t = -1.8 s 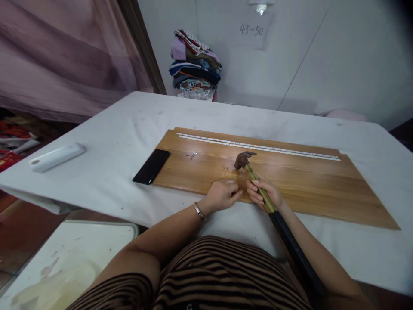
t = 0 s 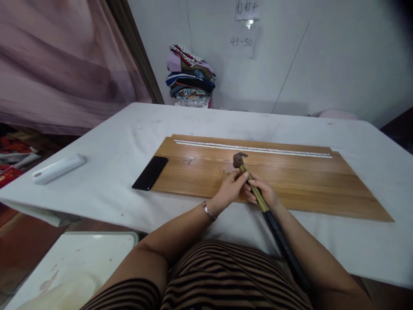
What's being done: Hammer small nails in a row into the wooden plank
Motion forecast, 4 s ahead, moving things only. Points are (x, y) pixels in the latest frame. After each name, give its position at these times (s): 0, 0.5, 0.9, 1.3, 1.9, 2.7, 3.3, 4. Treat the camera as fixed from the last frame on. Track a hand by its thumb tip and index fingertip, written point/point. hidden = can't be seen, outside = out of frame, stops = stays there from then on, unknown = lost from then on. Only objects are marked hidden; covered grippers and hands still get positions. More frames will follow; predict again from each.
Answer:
claw hammer with yellow and black handle: (266, 212) (243, 180) (186, 186) (193, 198) stops
left hand: (248, 173)/(248, 179) (233, 132)/(240, 145) (212, 142)/(216, 152) (223, 165)/(224, 175) (226, 169)/(225, 181) stops
right hand: (248, 182)/(244, 178) (261, 168)/(252, 157) (257, 169)/(251, 164) (255, 170)/(252, 164) (253, 171)/(250, 166) (253, 172)/(249, 166) (252, 172)/(248, 166) (250, 174)/(246, 168)

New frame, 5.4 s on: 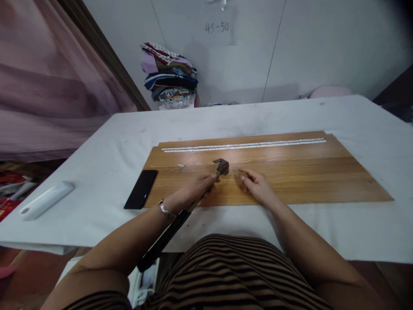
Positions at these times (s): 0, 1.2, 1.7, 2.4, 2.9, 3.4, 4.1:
right hand: (241, 177)/(236, 171) (241, 178)/(236, 177) (245, 183)/(239, 181) (250, 188)/(247, 192) (247, 177)/(243, 177) (264, 161)/(261, 166) (266, 158)/(267, 166)

